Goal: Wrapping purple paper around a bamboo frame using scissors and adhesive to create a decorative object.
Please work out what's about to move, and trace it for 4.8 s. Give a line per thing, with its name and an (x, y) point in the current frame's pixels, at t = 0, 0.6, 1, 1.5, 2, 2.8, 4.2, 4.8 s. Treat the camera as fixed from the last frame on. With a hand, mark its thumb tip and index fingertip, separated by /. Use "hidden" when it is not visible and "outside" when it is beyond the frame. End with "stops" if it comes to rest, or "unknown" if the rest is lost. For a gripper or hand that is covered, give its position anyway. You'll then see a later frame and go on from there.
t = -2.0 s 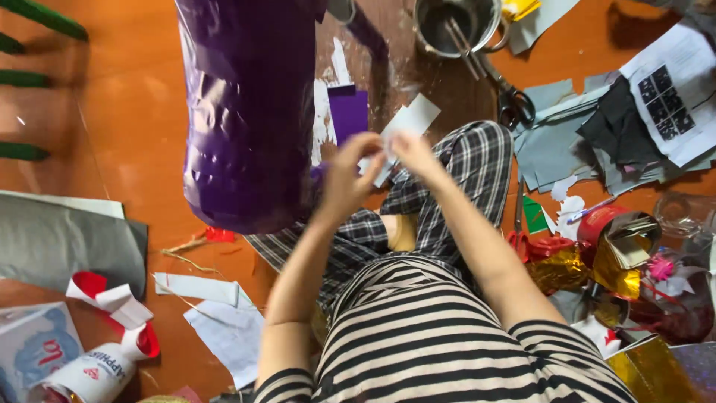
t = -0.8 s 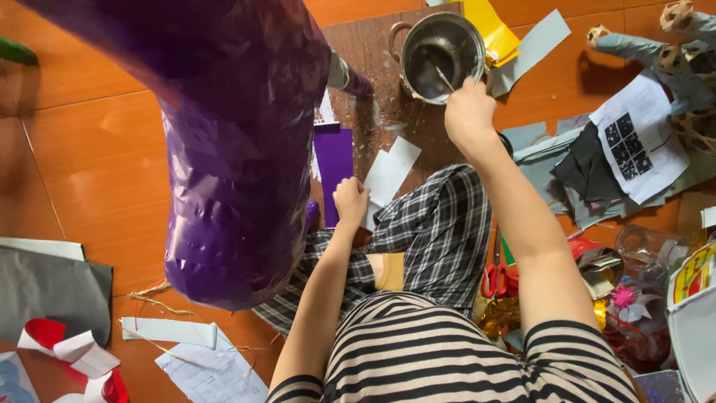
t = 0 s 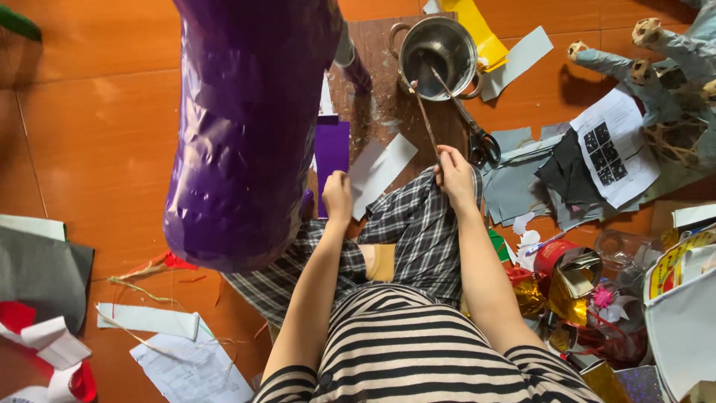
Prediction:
pair of thin glue sticks: (426, 123) (343, 158) (356, 204) (354, 217) (346, 168) (349, 170) (433, 98) hidden
purple paper strip with white back: (364, 168) (344, 173) (342, 169) (343, 164) (348, 175) (344, 175) (355, 182) (249, 83)
left hand: (348, 180)/(346, 177) (343, 175)/(335, 181) (336, 168)/(341, 172) (334, 164)/(330, 163) (342, 183)/(342, 182) (338, 184)/(338, 183) (347, 188)/(344, 171) (160, 105)/(198, 104)
right hand: (442, 155)/(437, 147) (373, 186)/(359, 168) (397, 230)/(386, 217) (396, 252)/(384, 232) (371, 202)/(360, 185) (382, 203)/(367, 184) (368, 177)/(366, 174) (350, 54)/(339, 51)

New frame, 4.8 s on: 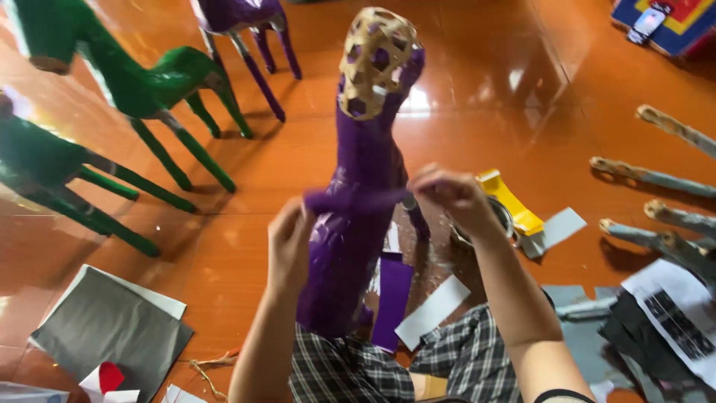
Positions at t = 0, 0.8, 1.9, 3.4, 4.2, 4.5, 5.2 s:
purple paper strip with white back: (358, 201) (381, 119) (384, 112) (389, 105) hidden hidden hidden
purple paper strip with white back: (432, 312) (432, 312) (432, 312) (432, 312) (432, 312) (432, 312) (453, 280)
left hand: (314, 204)/(331, 206) (347, 81)/(352, 83) (347, 93)/(349, 84) (352, 80)/(389, 88) (403, 172)/(389, 154) (417, 286)/(421, 290) (429, 302)/(415, 288)
right hand: (421, 194)/(414, 192) (411, 107)/(416, 113) (430, 109)/(428, 109) (404, 144)/(398, 115) (464, 178)/(448, 167) (438, 311)/(436, 299) (510, 244)/(517, 219)

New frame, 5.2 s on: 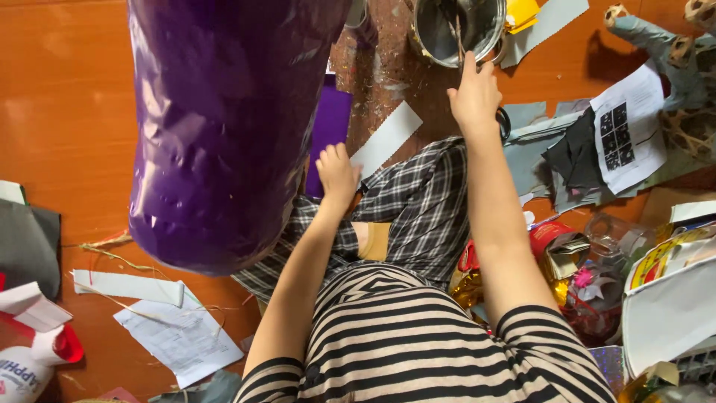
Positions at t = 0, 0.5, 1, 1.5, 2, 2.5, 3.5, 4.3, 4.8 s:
pair of thin glue sticks: (460, 43) (448, 30) (442, 63) (332, 160) (321, 170) (333, 207) (338, 123) (405, 90) (450, 69)
purple paper strip with white back: (385, 140) (371, 129) (327, 134) (318, 167) (315, 176) (321, 166) (334, 141) (332, 142) (322, 144)
left hand: (358, 161)/(341, 149) (342, 158)/(339, 152) (334, 162)/(326, 152) (336, 156)/(332, 159) (319, 154)/(334, 157) (324, 158)/(337, 152) (330, 157)/(334, 157) (328, 154)/(330, 153) (323, 157)/(323, 155)
right hand: (455, 89)/(470, 53) (465, 69)/(462, 54) (454, 80)/(453, 78) (374, 181)/(363, 157) (365, 188)/(351, 164) (381, 236)/(369, 215) (349, 139)/(351, 136) (370, 137)/(373, 134) (445, 107)/(453, 99)

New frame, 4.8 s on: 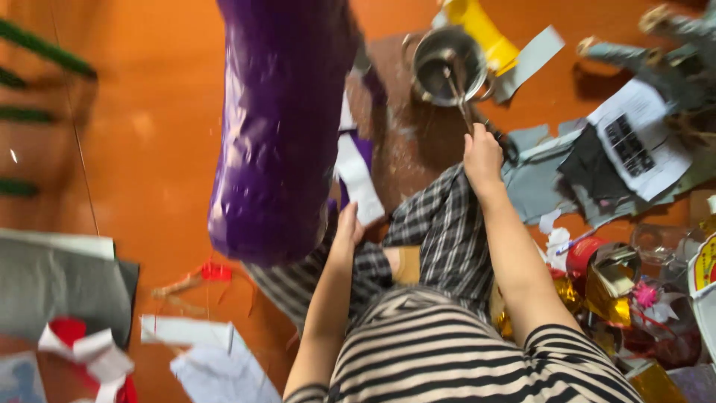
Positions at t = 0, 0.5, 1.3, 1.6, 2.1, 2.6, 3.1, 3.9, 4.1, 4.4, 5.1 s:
purple paper strip with white back: (357, 179) (360, 199) (379, 187) (315, 45) outside outside outside outside outside hidden hidden
left hand: (359, 197)/(359, 196) (348, 201)/(363, 192) (356, 195)/(360, 186) (175, 53)/(175, 51) outside outside outside outside outside outside (389, 193)/(372, 180)
right hand: (464, 137)/(471, 130) (384, 210)/(370, 206) (395, 195)/(384, 181) (414, 66)/(423, 55) outside outside outside outside outside outside (399, 192)/(398, 183)

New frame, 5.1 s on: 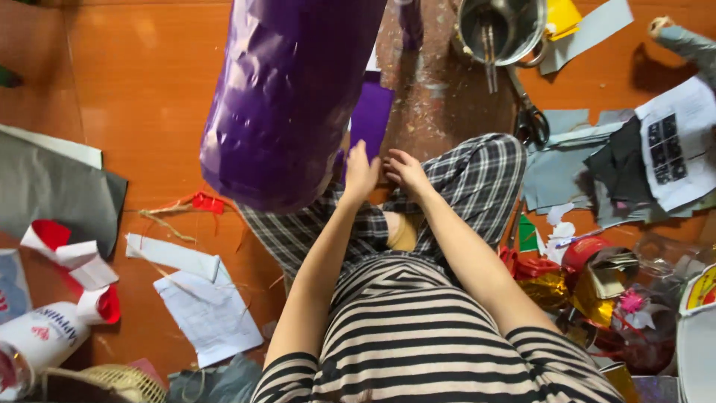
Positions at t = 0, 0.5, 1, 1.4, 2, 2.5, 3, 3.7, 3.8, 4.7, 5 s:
pair of thin glue sticks: (490, 58) (490, 58) (490, 58) (490, 58) (502, 32) (473, 56) (440, 151) (381, 121) (384, 117) (418, 148) (381, 93)
purple paper strip with white back: hidden hidden hidden hidden (417, 130) (380, 122) (376, 135) (371, 152) (373, 147) (374, 116) (374, 118)
small stack of purple and white paper strips: (370, 121) (374, 133) (374, 127) (411, 140) (423, 132) (426, 116) stops
left hand: (378, 158)/(363, 140) (370, 144)/(357, 133) (377, 134)/(361, 122) (391, 162)/(386, 143) (388, 159)/(386, 144) (364, 154)/(362, 149) (332, 162)/(337, 159) (374, 153)/(364, 147) (369, 154)/(365, 152) (368, 138)/(369, 139) (369, 140)/(367, 143)
right hand: (390, 160)/(391, 148) (388, 169)/(392, 148) (390, 152)/(381, 129) (414, 131)/(428, 107) (475, 72)/(476, 59) (502, 71)/(503, 72) (471, 161)/(459, 153) (399, 147)/(396, 125) (399, 147)/(398, 127) (436, 191)/(434, 179) (399, 127)/(401, 118)

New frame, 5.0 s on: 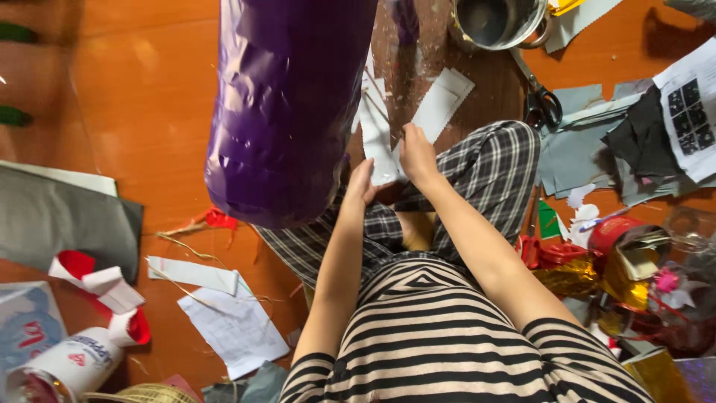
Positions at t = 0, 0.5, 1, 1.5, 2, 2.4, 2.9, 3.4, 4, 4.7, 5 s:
purple paper-covered bamboo horse: (289, 78) (289, 78) (289, 78) (289, 78) (289, 78) (289, 78) (289, 78) (289, 78) (289, 78) (289, 78) (297, 52)
pair of thin glue sticks: (381, 112) (381, 111) (498, 53) (503, 133) (503, 133) (503, 133) (503, 133) (503, 133) (503, 133) hidden hidden
purple paper strip with white back: (377, 132) (375, 135) (389, 155) (385, 133) (357, 65) hidden outside outside outside hidden hidden
left hand: (374, 155)/(372, 156) (372, 155)/(370, 155) (377, 148)/(384, 148) (354, 135)/(362, 124) (320, 51)/(313, 35) unknown
right hand: (402, 140)/(404, 131) (404, 138)/(404, 126) (499, 95)/(507, 78) (397, 136)/(394, 135) (383, 123)/(377, 102) outside outside outside outside outside (375, 59)/(351, 2)

